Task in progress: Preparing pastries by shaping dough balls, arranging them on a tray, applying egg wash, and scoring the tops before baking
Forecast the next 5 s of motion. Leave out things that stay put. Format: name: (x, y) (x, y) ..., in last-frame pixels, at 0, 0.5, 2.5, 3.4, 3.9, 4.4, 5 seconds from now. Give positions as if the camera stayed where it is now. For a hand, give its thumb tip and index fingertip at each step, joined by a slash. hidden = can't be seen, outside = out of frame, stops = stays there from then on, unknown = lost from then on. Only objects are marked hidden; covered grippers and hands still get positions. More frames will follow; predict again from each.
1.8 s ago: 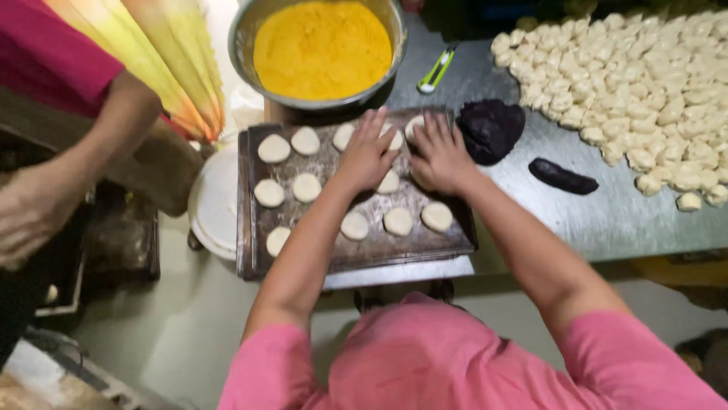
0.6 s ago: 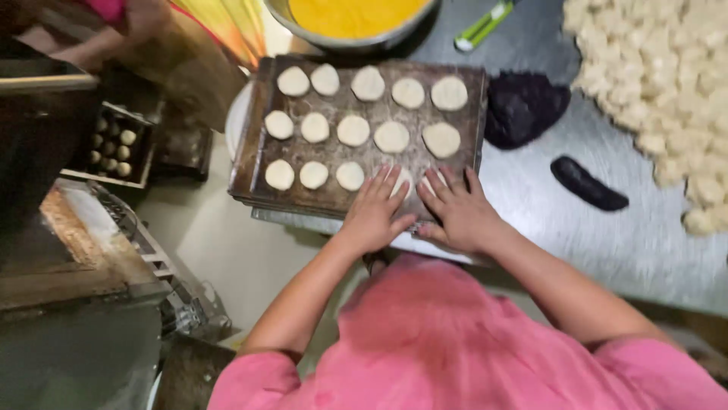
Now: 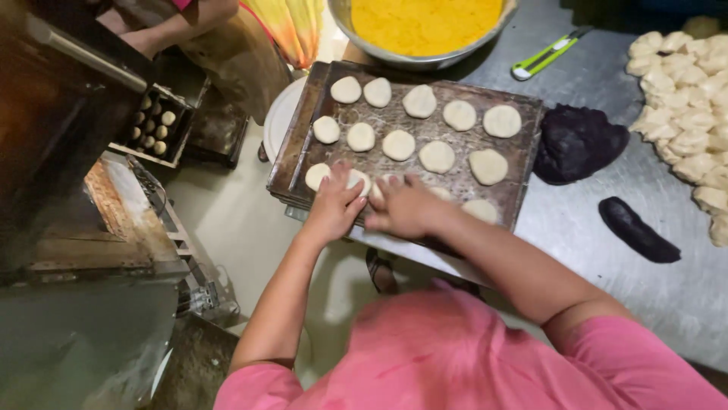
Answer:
pink plastic cup: hidden hidden outside (347, 341) (382, 319) (330, 300) (300, 217)
green-handled pastry brush: hidden hidden outside (363, 326) (386, 331) (390, 319) (312, 273)
left hand: (362, 201)/(357, 178) (345, 152)/(336, 119) (314, 327)/(295, 321) (344, 376)/(340, 304) (382, 345)/(363, 287) (337, 325)/(312, 272) (317, 247)/(280, 195)
right hand: (361, 223)/(368, 190) (339, 115)/(358, 90) outside (351, 324)/(355, 300) (388, 315)/(389, 325) (423, 312)/(415, 309) (318, 321)/(321, 297)

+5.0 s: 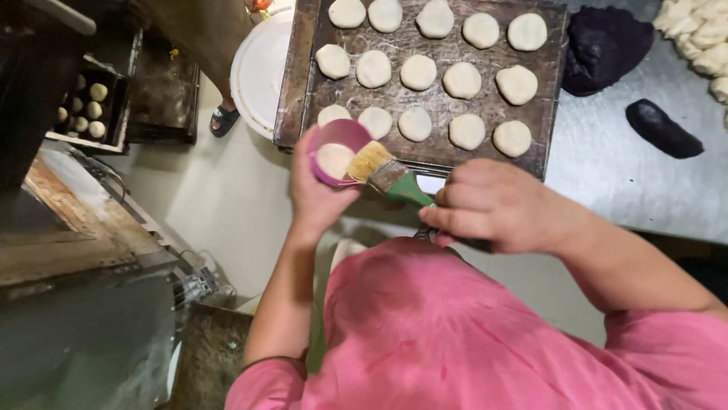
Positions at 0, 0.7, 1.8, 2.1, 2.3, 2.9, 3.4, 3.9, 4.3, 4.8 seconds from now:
pink plastic cup: (339, 153) (254, 123) (218, 135) (223, 133) (227, 144) (251, 148) (385, 179) (603, 108) outside outside
green-handled pastry brush: (412, 191) (527, 142) (620, 95) (355, 16) outside outside outside outside outside outside
small dark purple dough piece: (663, 129) (663, 129) (663, 129) (663, 129) (663, 129) (663, 129) (663, 129) (663, 129) (644, 128) (636, 122)
left hand: (361, 185)/(313, 128) (273, 149)/(233, 91) (232, 163)/(196, 105) (236, 164)/(201, 99) (239, 174)/(208, 109) (266, 178)/(231, 113) (413, 211)/(375, 146) (626, 149)/(609, 63) outside outside
right hand: (436, 241)/(424, 218) (564, 135)/(560, 143) (656, 66)/(678, 71) (346, 9)/(352, 15) outside (463, 17)/outside outside outside (716, 108)/outside (683, 114)/outside

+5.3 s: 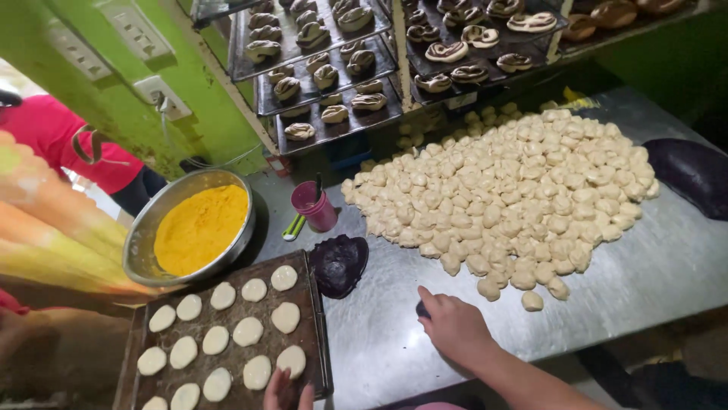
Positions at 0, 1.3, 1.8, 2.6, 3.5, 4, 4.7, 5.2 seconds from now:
small dark purple dough piece: (424, 309) (414, 278) (414, 278) (414, 278) (418, 272) (402, 269) stops
left hand: (311, 387)/(278, 370) outside/(369, 394) outside outside (417, 279)/(407, 265) (405, 316)/(400, 287) outside (195, 335)/(190, 321)
right hand: (421, 322)/(422, 289) (388, 351)/(385, 309) outside outside (448, 297)/(448, 280) (390, 275)/(405, 252) (336, 302)/(333, 297) (282, 266)/(290, 256)

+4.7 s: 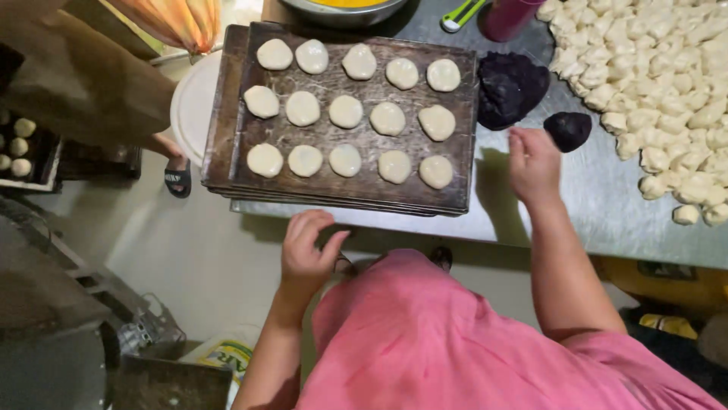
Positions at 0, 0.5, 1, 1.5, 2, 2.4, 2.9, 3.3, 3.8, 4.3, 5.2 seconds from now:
round dough disc: (359, 61) (359, 61) (362, 65) (346, 22) outside outside (372, 65) (356, 61) stops
round dough disc: (402, 73) (402, 73) (402, 73) (402, 73) (402, 73) (402, 73) (402, 73) (406, 73) outside outside (412, 76)
round dough disc: (442, 75) (435, 76) (442, 74) (430, 15) outside outside (440, 83) stops
round dough disc: (437, 122) (437, 122) (437, 122) (437, 122) (437, 122) (437, 122) (437, 122) (432, 120) outside outside (432, 119)
left hand: (346, 233)/(333, 224) (337, 100)/(330, 79) (363, 73)/(356, 62) (345, 12)/(352, 4) outside outside (372, 66)/(374, 49) (407, 73)/(398, 53) outside outside (414, 72)/(416, 68)
right hand: (513, 136)/(509, 129) (439, 63)/(445, 55) (447, 66)/(449, 66) (454, 0)/outside outside outside (433, 81)/(445, 76) (437, 125)/(453, 120) outside outside (431, 122)/(439, 106)

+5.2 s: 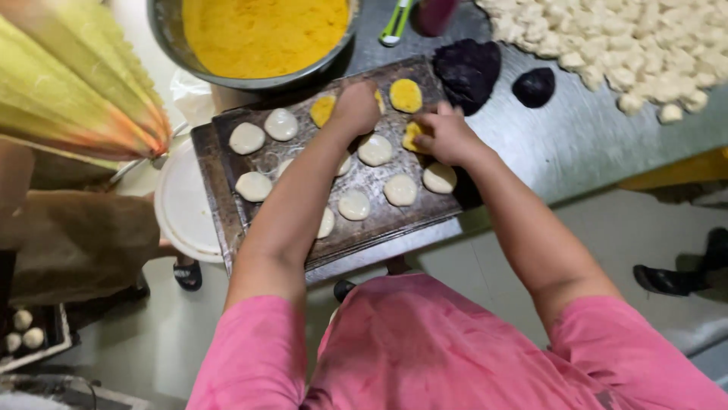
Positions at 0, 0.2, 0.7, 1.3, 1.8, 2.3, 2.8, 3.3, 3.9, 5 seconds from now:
round dough disc: (374, 149) (374, 149) (380, 161) (186, 20) (231, 21) (385, 151) (379, 142) stops
round dough disc: (439, 178) (439, 178) (427, 161) outside outside (429, 183) (430, 180) stops
round dough disc: (400, 190) (400, 190) (400, 190) (400, 190) (400, 190) (400, 190) (392, 203) outside outside (398, 198)
round dough disc: (354, 205) (354, 205) (354, 205) (354, 205) (354, 205) (354, 205) hidden hidden (228, 34) (365, 214)
left hand: (378, 100)/(376, 95) (370, 116)/(368, 111) (383, 160)/(378, 137) (232, 47)/(196, 20) (226, 10)/(230, 34) (387, 146)/(389, 130) (357, 217)/(355, 209) (354, 222)/(351, 214) (231, 55)/(229, 51) (361, 220)/(358, 219)
right hand: (413, 138)/(413, 120) (437, 154)/(439, 141) (434, 151)/(428, 134) (273, 24)/outside outside (424, 182)/(426, 168) (389, 205)/(400, 196) outside/(287, 0) outside (336, 160)/(338, 149)

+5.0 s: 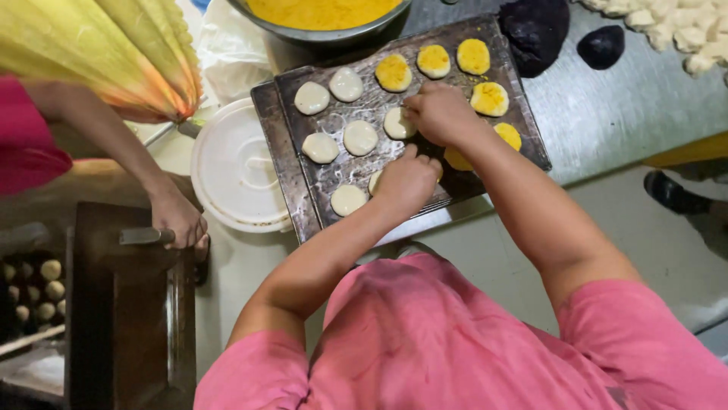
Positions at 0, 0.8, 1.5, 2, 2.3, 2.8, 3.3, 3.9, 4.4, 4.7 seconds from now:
round dough disc: (436, 171) (425, 161) stops
round dough disc: (399, 122) (430, 61) outside (410, 122) (413, 118) (418, 110) stops
round dough disc: (378, 183) (390, 179) outside (358, 75) (401, 181) (394, 175) stops
round dough disc: (359, 138) (359, 138) (359, 138) (359, 138) (359, 138) (366, 135) outside outside outside (394, 124)
round dough disc: (348, 200) (348, 200) (348, 200) (348, 200) (348, 200) (354, 196) (363, 181) outside outside (361, 181)
left hand: (434, 176)/(430, 175) (389, 183)/(386, 184) (367, 5)/outside (361, 75)/(351, 75) (403, 188)/(397, 162) (359, 196)/(331, 186) (365, 180)/(359, 161) (324, 32)/outside (262, 6)/outside (349, 176)/(340, 163)
right hand: (408, 116)/(409, 105) outside outside (412, 124)/(407, 111) (377, 116)/(372, 103) (366, 130)/(355, 116) outside outside outside (397, 113)/(383, 98)

